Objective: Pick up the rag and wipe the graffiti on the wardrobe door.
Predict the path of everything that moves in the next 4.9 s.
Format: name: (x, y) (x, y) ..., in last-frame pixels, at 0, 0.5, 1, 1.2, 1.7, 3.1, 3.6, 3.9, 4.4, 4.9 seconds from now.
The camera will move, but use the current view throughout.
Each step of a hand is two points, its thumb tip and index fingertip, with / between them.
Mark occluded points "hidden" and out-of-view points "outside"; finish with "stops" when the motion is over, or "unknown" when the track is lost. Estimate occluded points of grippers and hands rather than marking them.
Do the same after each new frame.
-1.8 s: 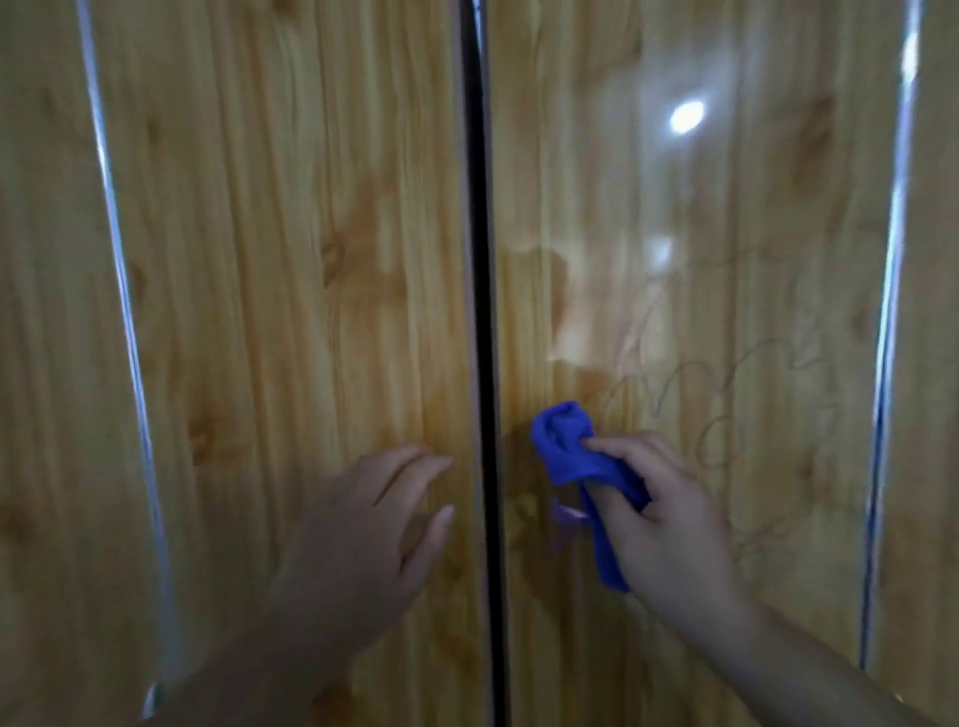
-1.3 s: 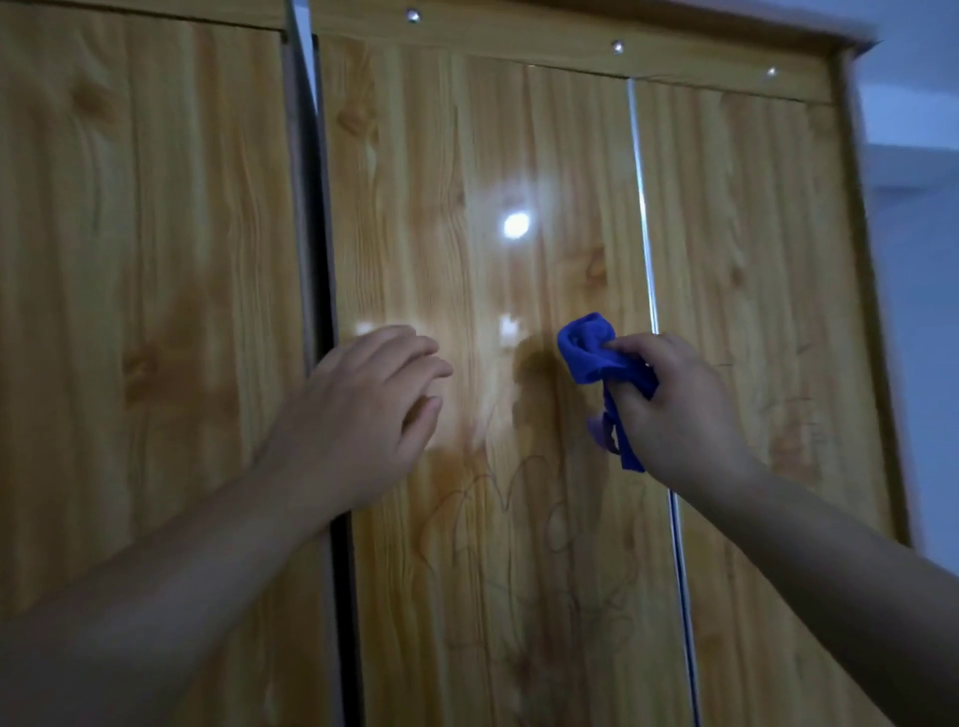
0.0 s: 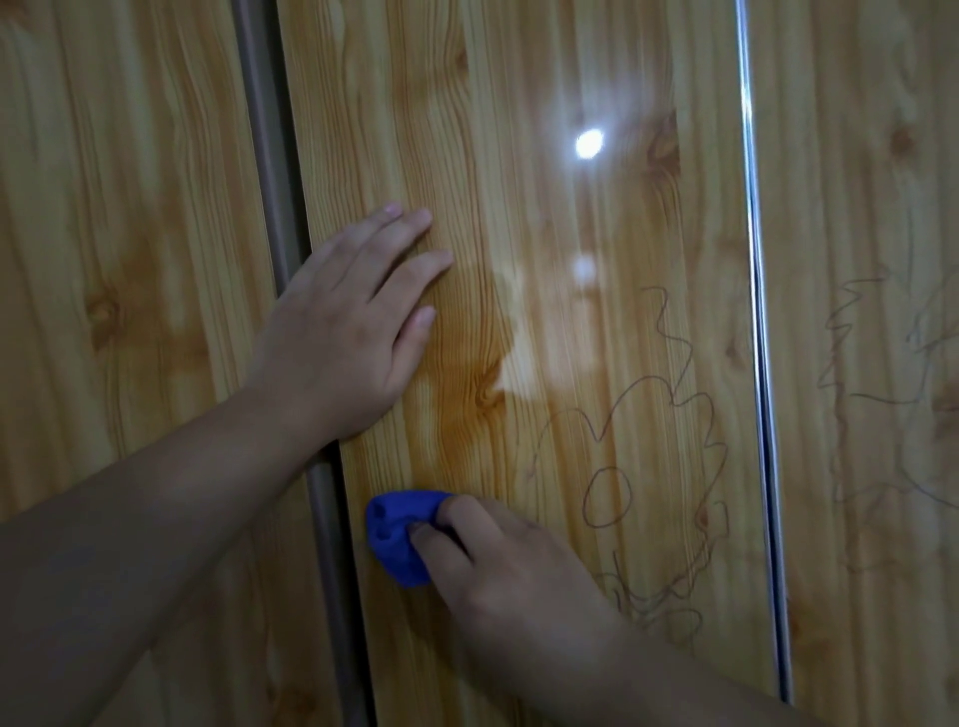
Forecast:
blue rag: (402, 532) (644, 320) (629, 333) (536, 411) (390, 642) (515, 580) (475, 678) (599, 572) (717, 429) (514, 691)
left hand: (421, 302)/(426, 247) (422, 304)/(428, 247) (422, 303)/(427, 246) (424, 303)/(428, 243) (423, 302)/(423, 245) (451, 451)/(472, 398) (455, 456)/(477, 402) stops
right hand: (449, 570)/(423, 536) (690, 342)/(661, 304) (654, 367)/(640, 322) (566, 462)/(549, 415) (421, 677)/(403, 659) (544, 628)/(526, 577) (511, 706)/(492, 676) (624, 584)/(617, 553) (758, 452)/(737, 419) outside/(529, 692)

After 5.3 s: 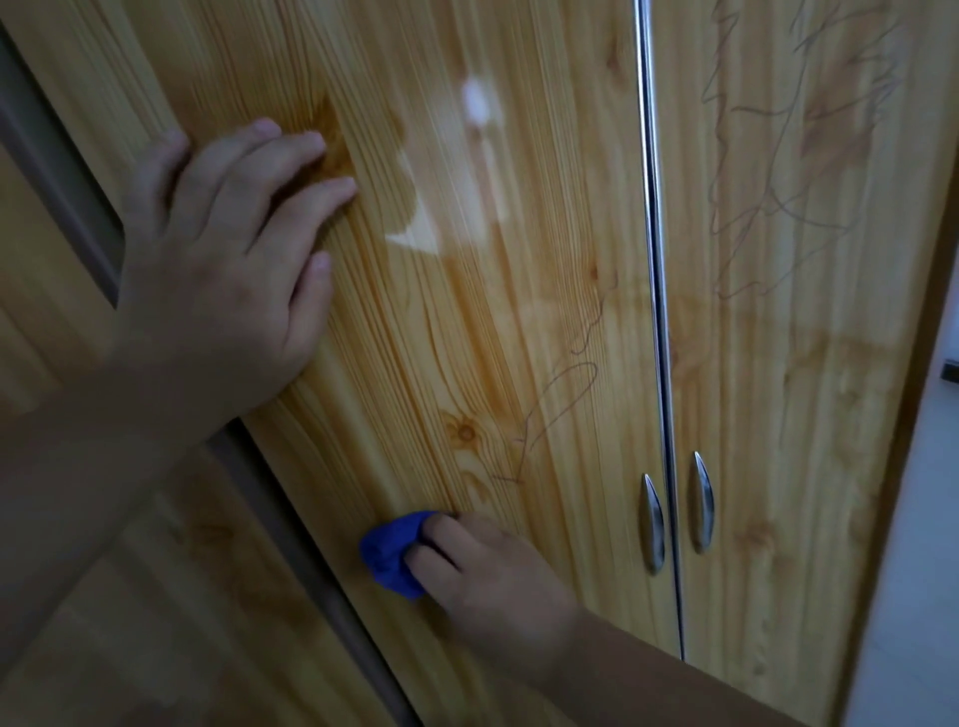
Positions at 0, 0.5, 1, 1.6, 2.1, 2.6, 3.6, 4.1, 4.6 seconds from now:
blue rag: (394, 550) (585, 273) (570, 372) (447, 562) (600, 277) (506, 470) (366, 506) (560, 398) (913, 199)
left hand: (317, 248)/(318, 175) (411, 538)/(414, 527) (449, 471)/(461, 435) (444, 480)/(462, 449) (439, 480)/(461, 453) (442, 484)/(458, 462) (275, 442)/(283, 388) unknown
right hand: (437, 571)/(414, 563) (634, 290)/(610, 267) (596, 400)/(585, 371) (482, 571)/(470, 573) (644, 293)/(620, 266) (526, 498)/(512, 465) (404, 535)/(378, 522) (582, 429)/(551, 376) (905, 220)/(919, 181)

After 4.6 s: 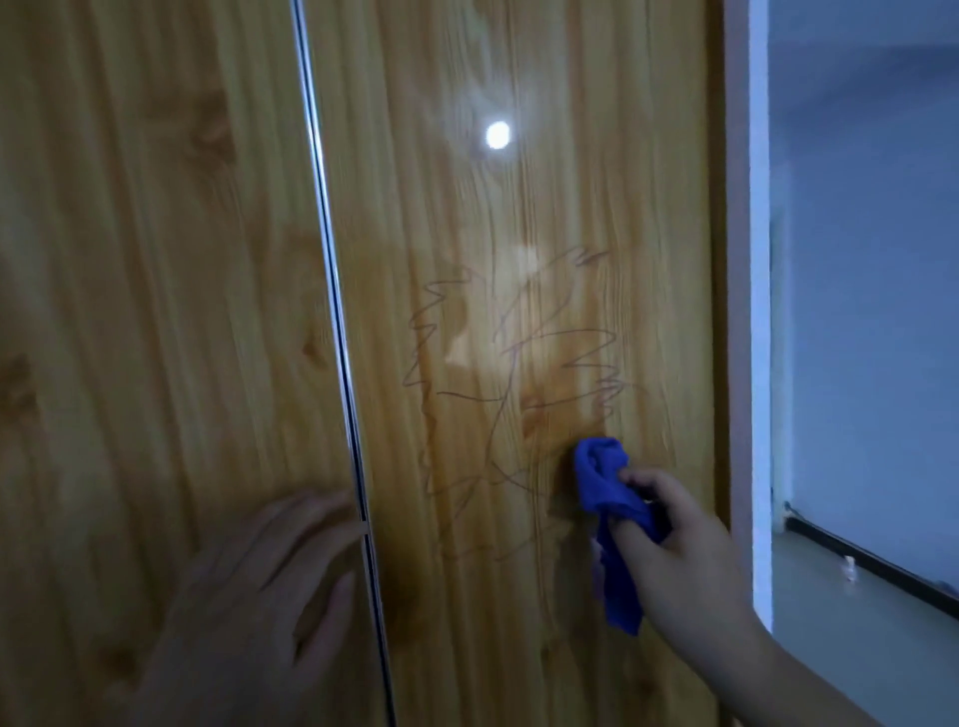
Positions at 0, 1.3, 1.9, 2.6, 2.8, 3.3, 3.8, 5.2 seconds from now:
blue rag: (611, 507) (391, 432) (403, 381) (454, 313) (410, 462) (399, 568) (595, 225) (628, 256)
left hand: (344, 576)/(354, 526) (361, 291)/(376, 243) (359, 294)/(371, 236) (360, 300)/(371, 240) (360, 302)/(368, 240) (379, 295)/(379, 241) (454, 324)/(456, 267) (461, 330)/(455, 265)
right hand: (617, 522)/(602, 495) (410, 488)/(393, 437) (440, 407)/(416, 372) (487, 347)/(474, 315) (438, 485)/(424, 455) (413, 607)/(392, 560) (617, 246)/(611, 208) (667, 274)/(648, 247)

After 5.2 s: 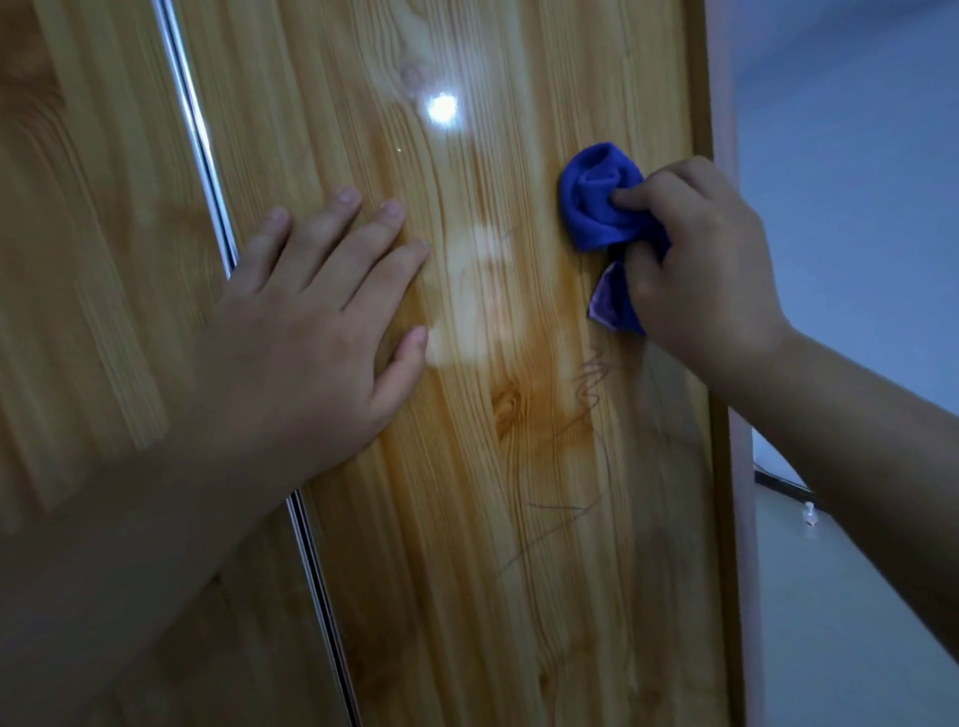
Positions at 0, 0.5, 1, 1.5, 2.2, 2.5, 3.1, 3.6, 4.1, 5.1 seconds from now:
blue rag: (605, 214) (516, 511) (517, 576) (573, 161) (528, 435) (542, 606) (621, 522) (615, 651) outside outside
left hand: (411, 317)/(397, 236) (418, 322)/(393, 233) (426, 332)/(402, 236) (480, 424)/(451, 339) (471, 420)/(458, 351) (501, 487)/(495, 421) (503, 506)/(505, 426) unknown
right hand: (652, 232)/(628, 201) (544, 549)/(529, 516) (559, 616)/(525, 561) (624, 191)/(591, 134) (567, 457)/(545, 427) (578, 657)/(557, 619) (649, 556)/(640, 519) (623, 695)/(622, 666) outside outside

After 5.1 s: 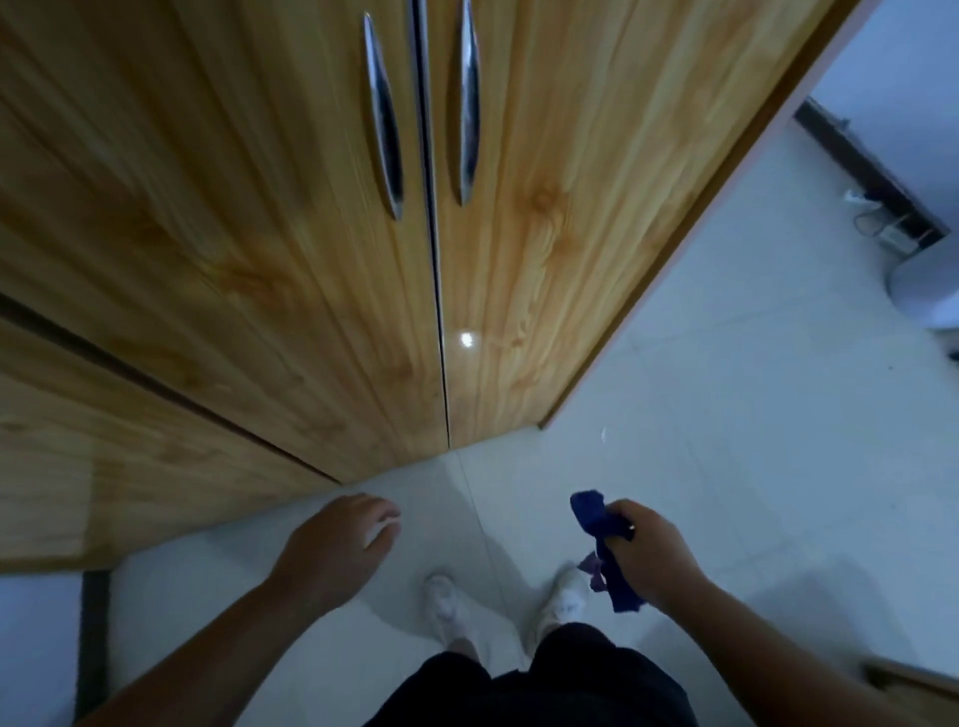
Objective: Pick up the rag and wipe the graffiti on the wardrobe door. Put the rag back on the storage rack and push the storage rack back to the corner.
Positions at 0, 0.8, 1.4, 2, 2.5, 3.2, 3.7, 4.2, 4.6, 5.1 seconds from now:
blue rag: (605, 543) outside outside outside outside outside outside outside outside outside
left hand: (395, 516)/(398, 509) (674, 546)/(665, 546) (749, 447)/(751, 454) outside outside outside outside outside outside outside
right hand: (619, 537)/(600, 537) outside outside outside outside outside outside outside outside outside

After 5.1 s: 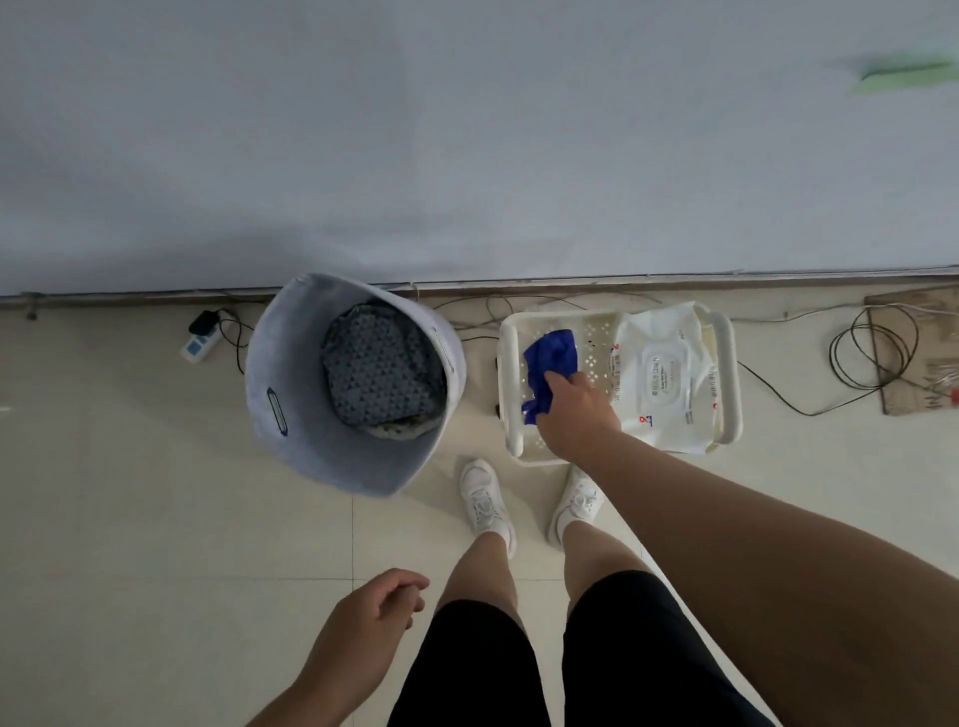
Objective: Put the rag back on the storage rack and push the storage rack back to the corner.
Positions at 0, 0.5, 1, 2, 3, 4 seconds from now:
white wheeled storage rack: (617, 384) (617, 384) (585, 384) (583, 493) outside outside
left hand: (411, 592)/(432, 580) (507, 449)/(507, 442) (516, 395)/(525, 399) (499, 698)/(507, 681) outside outside
right hand: (546, 414)/(548, 390) (701, 372)/(695, 382) (735, 386)/(721, 382) (753, 459)/(753, 491) outside outside

